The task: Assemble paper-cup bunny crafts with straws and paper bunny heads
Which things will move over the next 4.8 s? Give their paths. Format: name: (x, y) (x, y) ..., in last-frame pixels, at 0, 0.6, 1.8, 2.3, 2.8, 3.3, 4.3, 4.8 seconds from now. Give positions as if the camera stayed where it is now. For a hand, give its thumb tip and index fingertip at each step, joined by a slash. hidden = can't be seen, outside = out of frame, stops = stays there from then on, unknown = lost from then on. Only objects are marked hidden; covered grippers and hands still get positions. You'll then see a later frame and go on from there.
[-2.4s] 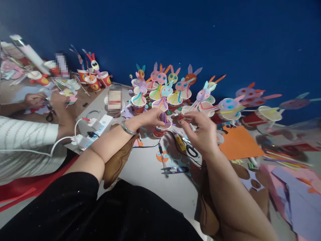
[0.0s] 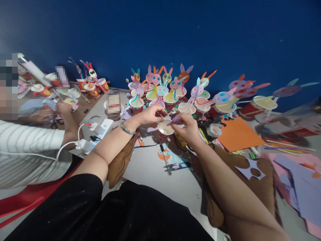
left hand: (165, 122)/(166, 116) (166, 121)/(159, 122) (167, 120)/(161, 122) (165, 124)/(159, 125) (159, 130)/(157, 130) (158, 129)/(157, 131) (172, 122)/(170, 115) (175, 122)/(172, 121)
right hand: (172, 123)/(175, 124) (170, 125)/(173, 125) (165, 126)/(167, 125) (166, 129)/(164, 129) (166, 128)/(165, 128) (169, 126)/(169, 128) (167, 126)/(170, 129) (166, 127)/(167, 129)

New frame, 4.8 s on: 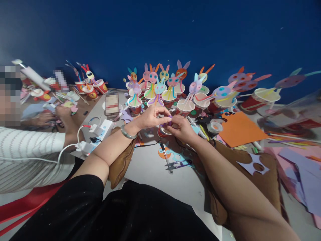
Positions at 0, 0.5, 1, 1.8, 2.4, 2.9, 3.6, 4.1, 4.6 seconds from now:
red paper cup: (165, 131) (165, 131) (165, 131) (165, 131) (165, 131) (170, 113) (168, 114) (171, 119) (170, 121)
purple straw bundle: (168, 120) (168, 121) (166, 121) (164, 121) (166, 120) (176, 105) (184, 103) (186, 114) (189, 115)
left hand: (173, 120)/(170, 119) (171, 121)/(169, 121) (167, 118)/(165, 118) (165, 118)/(163, 118) (166, 118)/(165, 117) (168, 123)/(169, 102) (169, 125)/(173, 109) (170, 131)/(176, 116) (168, 132)/(177, 116)
right hand: (165, 125)/(166, 128) (163, 127)/(169, 130) (170, 119)/(168, 124) (166, 129)/(175, 124) (168, 125)/(172, 122) (174, 114)/(176, 113) (173, 116)/(175, 111) (172, 119)/(173, 116) (172, 117)/(177, 119)

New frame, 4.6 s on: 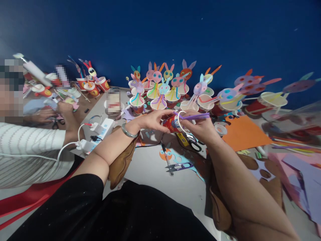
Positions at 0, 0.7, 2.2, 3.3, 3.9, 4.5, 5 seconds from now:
red paper cup: (174, 123) (175, 124) (175, 126) (178, 123) (186, 116) (197, 117) (188, 116)
purple straw bundle: (194, 117) (186, 125) (184, 127) (187, 125) (206, 119) (209, 116) (212, 113)
left hand: (170, 134)/(181, 118) (170, 132)/(180, 119) (169, 131)/(179, 119) (173, 129)/(180, 113) (175, 119)/(176, 105) (179, 121)/(177, 113) (173, 115)/(171, 116)
right hand: (176, 118)/(180, 121) (178, 123)/(172, 123) (175, 124)/(172, 125) (177, 122)/(172, 121) (181, 116)/(182, 112) (189, 117)/(182, 109) (180, 119)/(180, 107)

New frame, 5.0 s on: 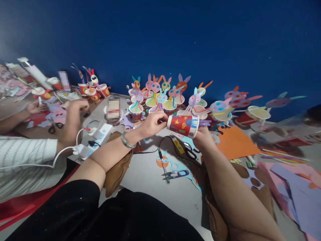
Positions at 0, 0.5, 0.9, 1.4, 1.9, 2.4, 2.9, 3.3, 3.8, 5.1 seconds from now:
red paper cup: (184, 125) (178, 111) (184, 118) (185, 118) (184, 118) (179, 109) (179, 112) (180, 113) (182, 114) (167, 124)
purple straw bundle: (205, 123) (187, 102) (189, 109) (193, 106) (192, 104) (181, 93) (175, 100) (175, 100) (177, 104) (159, 120)
left hand: (170, 124)/(168, 124) (172, 117)/(171, 116) (176, 126)/(173, 124) (178, 128)/(172, 125) (176, 131)/(173, 128) (175, 122)/(172, 120) (179, 125)/(171, 127) (180, 128)/(171, 127) (177, 132)/(171, 125) (166, 127)/(167, 124)
right hand: (177, 127)/(176, 116) (187, 124)/(198, 104) (170, 128)/(181, 110) (168, 129)/(175, 121) (168, 130)/(174, 122) (168, 126)/(169, 124) (174, 124)/(172, 127) (174, 125)/(174, 127) (175, 125)/(175, 125) (169, 129)/(171, 133)

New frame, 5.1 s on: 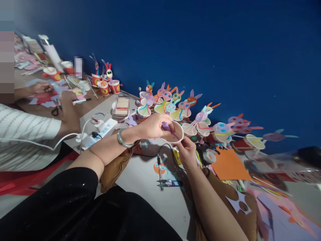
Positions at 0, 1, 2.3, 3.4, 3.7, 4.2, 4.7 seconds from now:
red paper cup: (174, 133) (174, 136) (181, 130) (177, 141) (174, 138) (174, 135) (175, 134)
purple straw bundle: (167, 127) hidden (179, 122) (179, 135) (173, 132) (173, 128) (175, 128)
left hand: (173, 135)/(175, 133) (172, 136)/(171, 139) (172, 120)/(175, 111) (178, 133)/(182, 131) (176, 142)/(179, 134) (177, 131)/(179, 127) (175, 126)/(175, 122)
right hand: (174, 138)/(174, 142) (176, 140)/(173, 139) (178, 137)/(177, 138) (166, 141)/(167, 132) (167, 142)/(167, 136) (167, 141)/(165, 143) (168, 140)/(167, 142)

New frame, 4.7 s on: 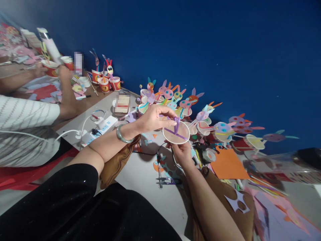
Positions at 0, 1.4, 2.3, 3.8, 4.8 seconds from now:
red paper cup: (176, 133) (175, 131) (178, 131) (180, 128) (176, 134)
purple straw bundle: (177, 127) (178, 125) (181, 121) (183, 120) (180, 128)
left hand: (177, 124)/(177, 120) (177, 129)/(173, 131) (177, 129)/(168, 127) (175, 125)/(172, 128) (177, 132)/(178, 137)
right hand: (169, 138)/(167, 141) (177, 137)/(175, 137) (178, 137)/(178, 139) (178, 134)/(178, 137) (171, 137)/(173, 140)

